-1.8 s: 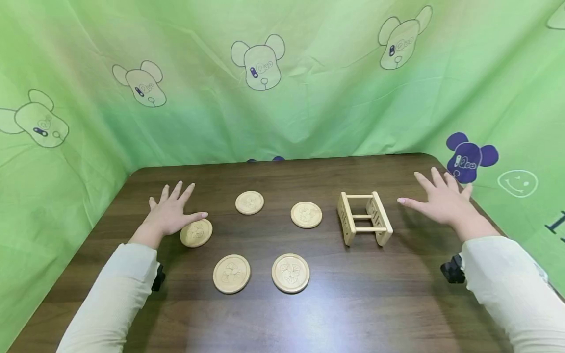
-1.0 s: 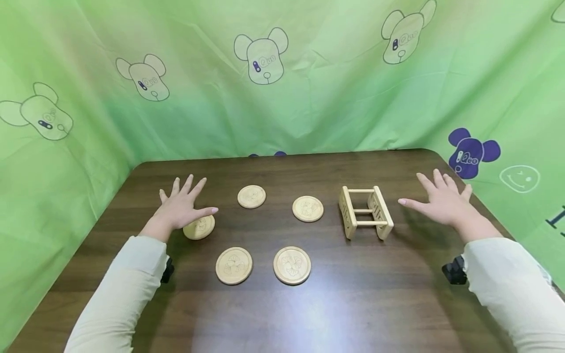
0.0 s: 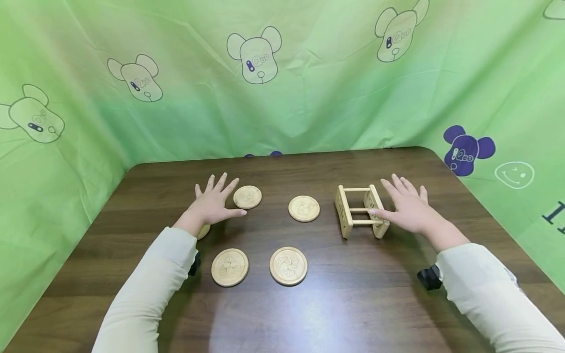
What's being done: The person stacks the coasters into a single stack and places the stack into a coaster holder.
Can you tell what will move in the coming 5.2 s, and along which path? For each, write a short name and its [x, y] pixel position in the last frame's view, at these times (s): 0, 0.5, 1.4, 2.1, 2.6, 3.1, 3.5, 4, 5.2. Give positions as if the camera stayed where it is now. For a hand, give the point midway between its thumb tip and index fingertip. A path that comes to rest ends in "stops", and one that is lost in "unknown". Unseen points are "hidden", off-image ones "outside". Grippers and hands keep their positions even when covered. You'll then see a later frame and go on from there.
round wooden coaster: [248, 197] [248, 197] [248, 197] [249, 196] [249, 196] [249, 197] [250, 197] [251, 200] [256, 219]
right hand: [392, 194] [383, 200] stops

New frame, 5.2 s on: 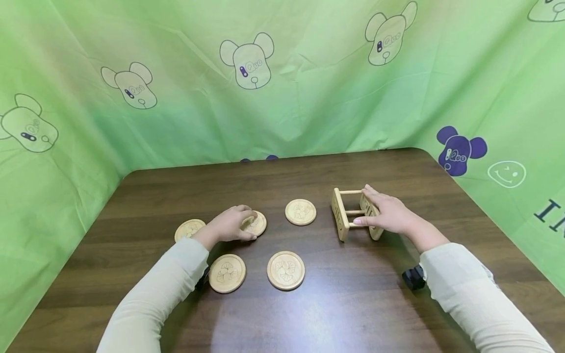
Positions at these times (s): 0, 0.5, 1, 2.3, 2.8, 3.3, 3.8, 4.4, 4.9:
left hand: [271, 226] [272, 229] [271, 229] [279, 212] [292, 210] [307, 210] [316, 209] [321, 212] [321, 213]

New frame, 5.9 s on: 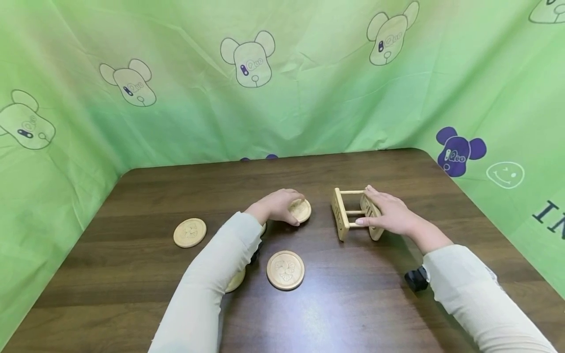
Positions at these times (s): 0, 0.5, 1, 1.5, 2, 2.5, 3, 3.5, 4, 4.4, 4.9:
round wooden coaster: [297, 210] [289, 210] [276, 210] [264, 214] [255, 218] [254, 220] [252, 222] stops
left hand: [317, 211] [309, 211] [297, 211] [284, 214] [275, 217] unknown

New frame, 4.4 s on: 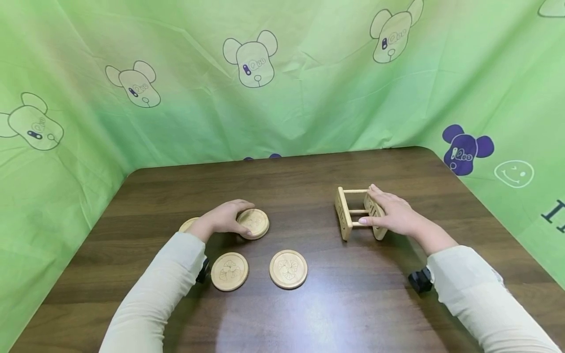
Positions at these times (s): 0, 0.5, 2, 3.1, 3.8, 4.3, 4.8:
round wooden coaster: [192, 229] [192, 229] [192, 229] [194, 231] [194, 231] [197, 229] [209, 225]
left hand: [268, 219] [259, 217] [226, 227] [215, 229] [215, 228] [219, 226] [229, 222]

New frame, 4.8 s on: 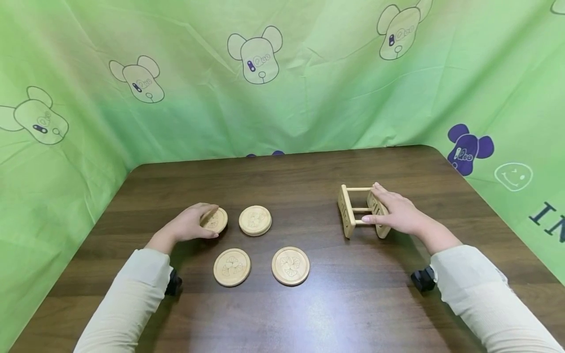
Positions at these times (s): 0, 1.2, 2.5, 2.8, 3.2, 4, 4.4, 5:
round wooden coaster: [212, 222] [233, 216] [251, 216] stops
left hand: [232, 219] [253, 215] [271, 216] [274, 218] [276, 218] [276, 218] [270, 219] unknown

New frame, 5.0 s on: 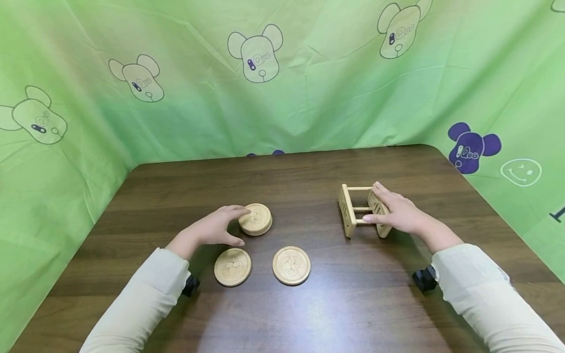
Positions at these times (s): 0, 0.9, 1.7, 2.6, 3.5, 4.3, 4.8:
round wooden coaster: [232, 267] [232, 267] [232, 267] [232, 267] hidden [240, 242] [245, 227]

